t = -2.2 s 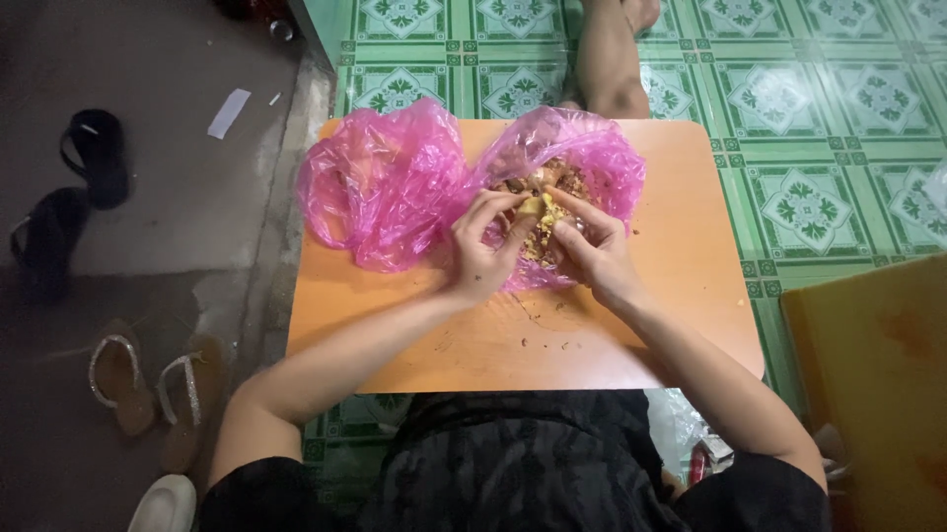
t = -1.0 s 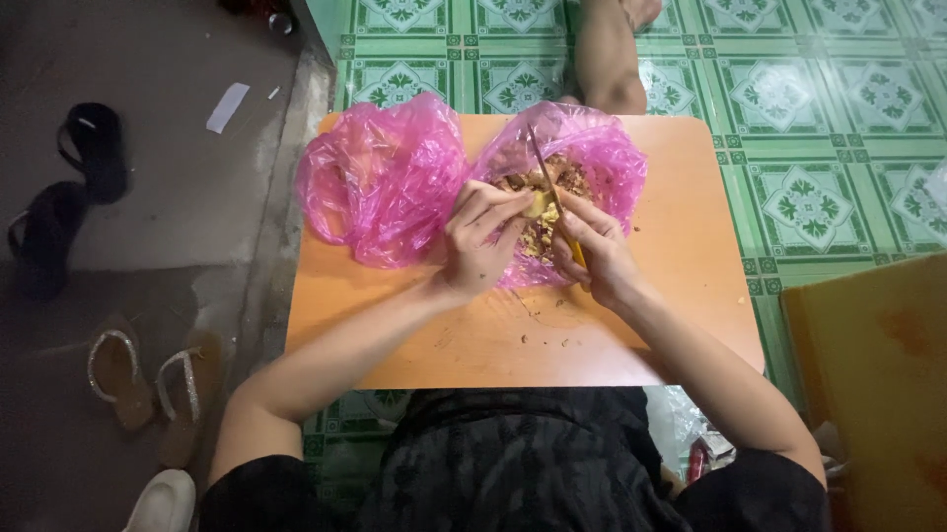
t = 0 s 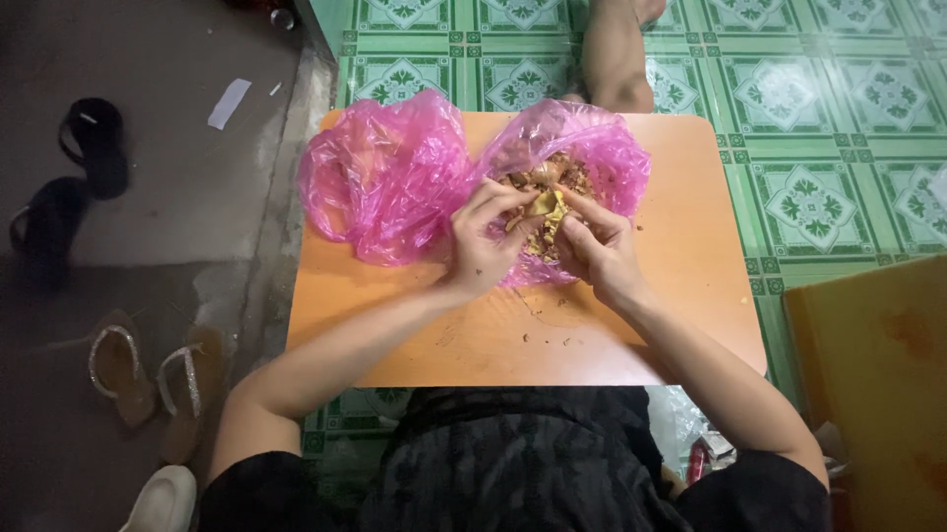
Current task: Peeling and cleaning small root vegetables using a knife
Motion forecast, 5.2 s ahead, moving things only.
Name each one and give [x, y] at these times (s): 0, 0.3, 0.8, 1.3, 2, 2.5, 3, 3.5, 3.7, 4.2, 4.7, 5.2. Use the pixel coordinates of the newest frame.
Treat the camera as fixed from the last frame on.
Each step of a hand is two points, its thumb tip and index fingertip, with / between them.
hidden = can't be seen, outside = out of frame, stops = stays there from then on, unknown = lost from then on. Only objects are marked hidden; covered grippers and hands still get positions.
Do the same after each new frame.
yellow-handled knife: [559, 201] [564, 200] [566, 199] [570, 199] [573, 195] [577, 192] [576, 192] [574, 193] [574, 194] [555, 197] [547, 199] [547, 202]
small partly peeled ginger piece: [543, 202] [545, 200] [545, 196] [543, 192] [533, 183] [534, 198] [533, 198] [532, 196] [532, 197] [535, 195] [532, 192] [535, 201]
left hand: [548, 211]/[539, 192] [540, 201]/[541, 192] [546, 204]/[542, 186] [546, 207]/[547, 183] [526, 193]/[536, 173] [539, 203]/[538, 189] [534, 203]/[535, 190] [535, 205]/[536, 189] [534, 203]/[535, 190] [538, 201]/[530, 184] [526, 197]/[528, 179] [538, 204]/[537, 187]
right hand: [569, 221]/[559, 185] [574, 216]/[562, 183] [578, 209]/[565, 183] [581, 208]/[564, 182] [587, 202]/[568, 174] [585, 195]/[575, 168] [588, 194]/[575, 169] [588, 194]/[567, 171] [587, 194]/[569, 168] [565, 211]/[554, 172] [559, 216]/[549, 180] [560, 220]/[552, 184]

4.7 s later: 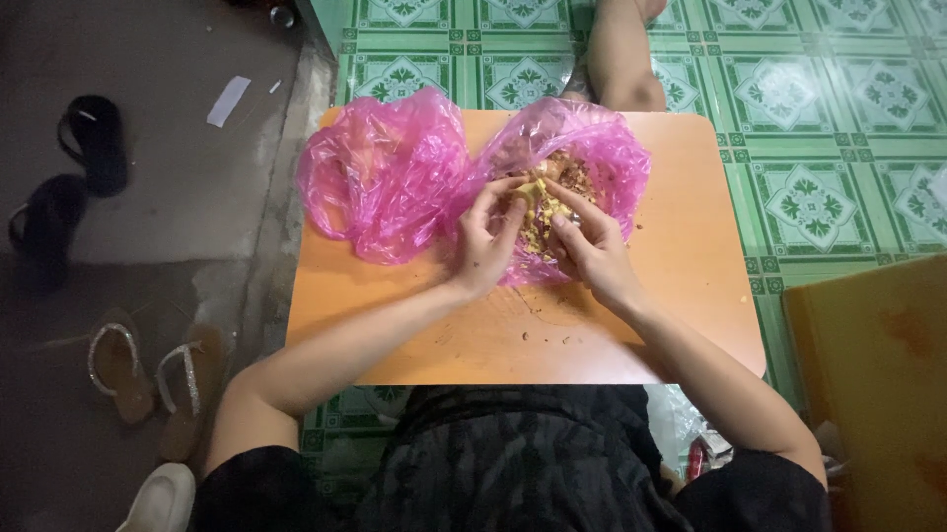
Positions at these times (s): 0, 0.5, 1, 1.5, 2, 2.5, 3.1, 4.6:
yellow-handled knife: [546, 198] [547, 201] [550, 199] [556, 201] [557, 200] [563, 202] [573, 190] [552, 198]
left hand: [525, 196]/[527, 177] [538, 203]/[536, 186] [539, 206]/[534, 194] [543, 208]/[542, 189] [543, 207]/[544, 187] [538, 203]/[539, 192] [523, 198]/[528, 181] [537, 206]/[533, 198]
right hand: [559, 215]/[549, 179] [560, 219]/[552, 183] [564, 219]/[553, 187] [567, 218]/[560, 183] [570, 222]/[560, 187] [575, 213]/[556, 183] [582, 205]/[571, 171] [563, 216]/[551, 182]

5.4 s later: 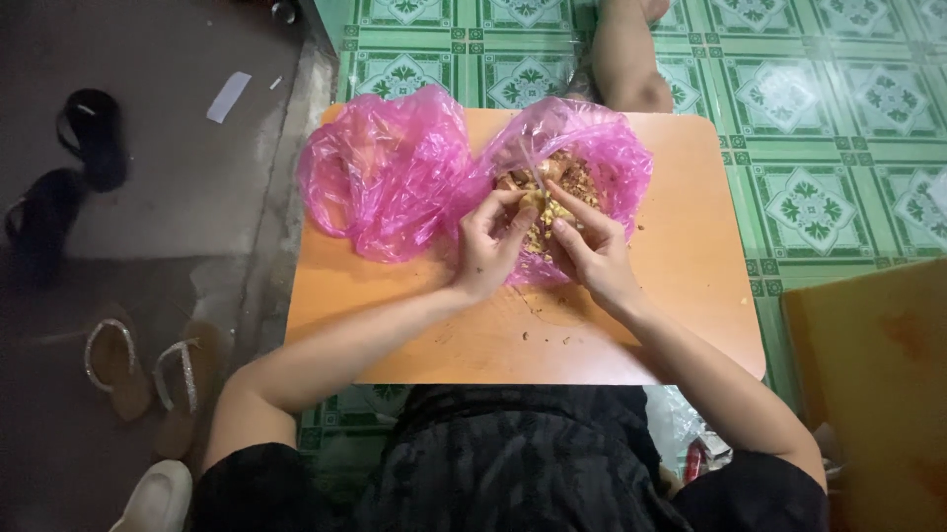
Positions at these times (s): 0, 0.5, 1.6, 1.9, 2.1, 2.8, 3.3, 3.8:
left hand: [538, 204]/[536, 193] [547, 210]/[538, 198] [533, 206]/[537, 192] [530, 207]/[537, 192] [528, 206]/[536, 191] [538, 203]/[539, 190] [532, 204]/[539, 194] [525, 211]/[537, 220]

